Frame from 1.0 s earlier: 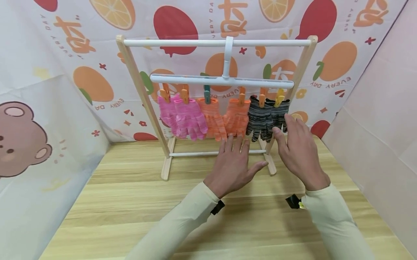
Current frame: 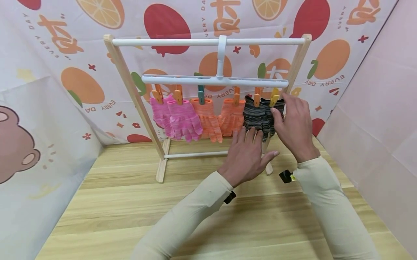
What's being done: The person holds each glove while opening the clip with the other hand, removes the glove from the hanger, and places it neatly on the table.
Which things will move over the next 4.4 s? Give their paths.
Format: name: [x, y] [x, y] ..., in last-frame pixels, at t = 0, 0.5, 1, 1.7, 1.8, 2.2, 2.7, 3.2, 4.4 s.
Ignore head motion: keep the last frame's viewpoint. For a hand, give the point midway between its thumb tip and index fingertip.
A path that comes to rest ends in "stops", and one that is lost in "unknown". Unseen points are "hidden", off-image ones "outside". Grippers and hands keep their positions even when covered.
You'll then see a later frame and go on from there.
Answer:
black and grey striped glove: [272, 116] [272, 116] [272, 116] [272, 116] [272, 116] [272, 121] [274, 125] [275, 123] [274, 127]
left hand: [259, 141] [257, 138] [257, 134] [267, 126] [265, 122] [257, 119] stops
right hand: [267, 101] [264, 97] [262, 100] [261, 100] [261, 100] [263, 99] [264, 98] [264, 98] [267, 89]

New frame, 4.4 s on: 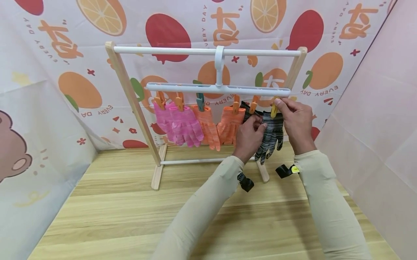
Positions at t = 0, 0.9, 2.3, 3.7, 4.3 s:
black and grey striped glove: [272, 134] [269, 142] [255, 143] [244, 146] [239, 148]
left hand: [255, 123] [255, 131] [240, 131] [228, 134] [223, 134]

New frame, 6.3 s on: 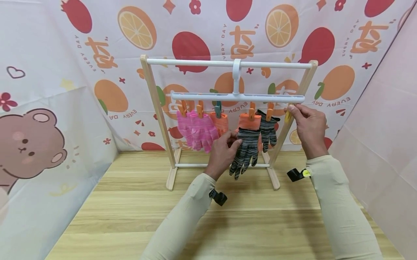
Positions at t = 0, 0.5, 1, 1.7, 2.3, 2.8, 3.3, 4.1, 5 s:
black and grey striped glove: [247, 150] [245, 151] [243, 150] [238, 150] [234, 150] [232, 151] [228, 151] [225, 152] [220, 152]
left hand: [231, 139] [229, 140] [226, 140] [222, 140] [218, 140] [215, 141] [212, 140] [208, 141] [203, 142]

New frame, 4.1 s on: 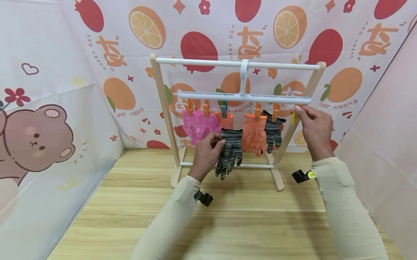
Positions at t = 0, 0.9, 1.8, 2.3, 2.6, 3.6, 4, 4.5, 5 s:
black and grey striped glove: [231, 151] [226, 151] [218, 152] [215, 153] [212, 152] [206, 154] [204, 154] stops
left hand: [214, 140] [208, 141] [201, 142] [197, 142] [195, 142] [187, 144] [186, 144] stops

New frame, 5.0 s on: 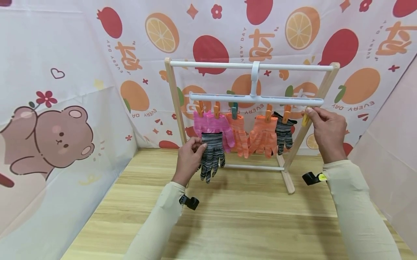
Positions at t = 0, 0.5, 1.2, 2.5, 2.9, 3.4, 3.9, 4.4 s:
black and grey striped glove: [212, 155] [211, 154] [211, 154] [205, 154] [204, 153] [202, 153] [200, 154] [196, 155]
left hand: [194, 144] [193, 144] [192, 143] [187, 143] [186, 142] [184, 143] [182, 144] [178, 144]

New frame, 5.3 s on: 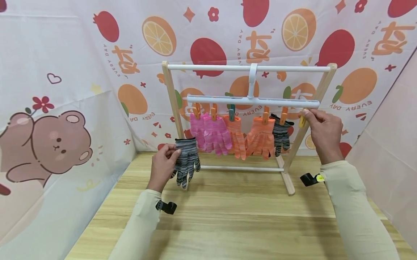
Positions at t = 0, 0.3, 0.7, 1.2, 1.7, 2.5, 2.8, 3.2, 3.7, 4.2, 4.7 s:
black and grey striped glove: [187, 161] [185, 162] [182, 163] [180, 166] [177, 168] [174, 170] [172, 171] [170, 171] [170, 172] [171, 170] [173, 170]
left hand: [168, 149] [166, 151] [164, 153] [160, 155] [159, 157] [155, 159] [154, 159] [152, 159] [154, 159] [155, 158] [157, 157]

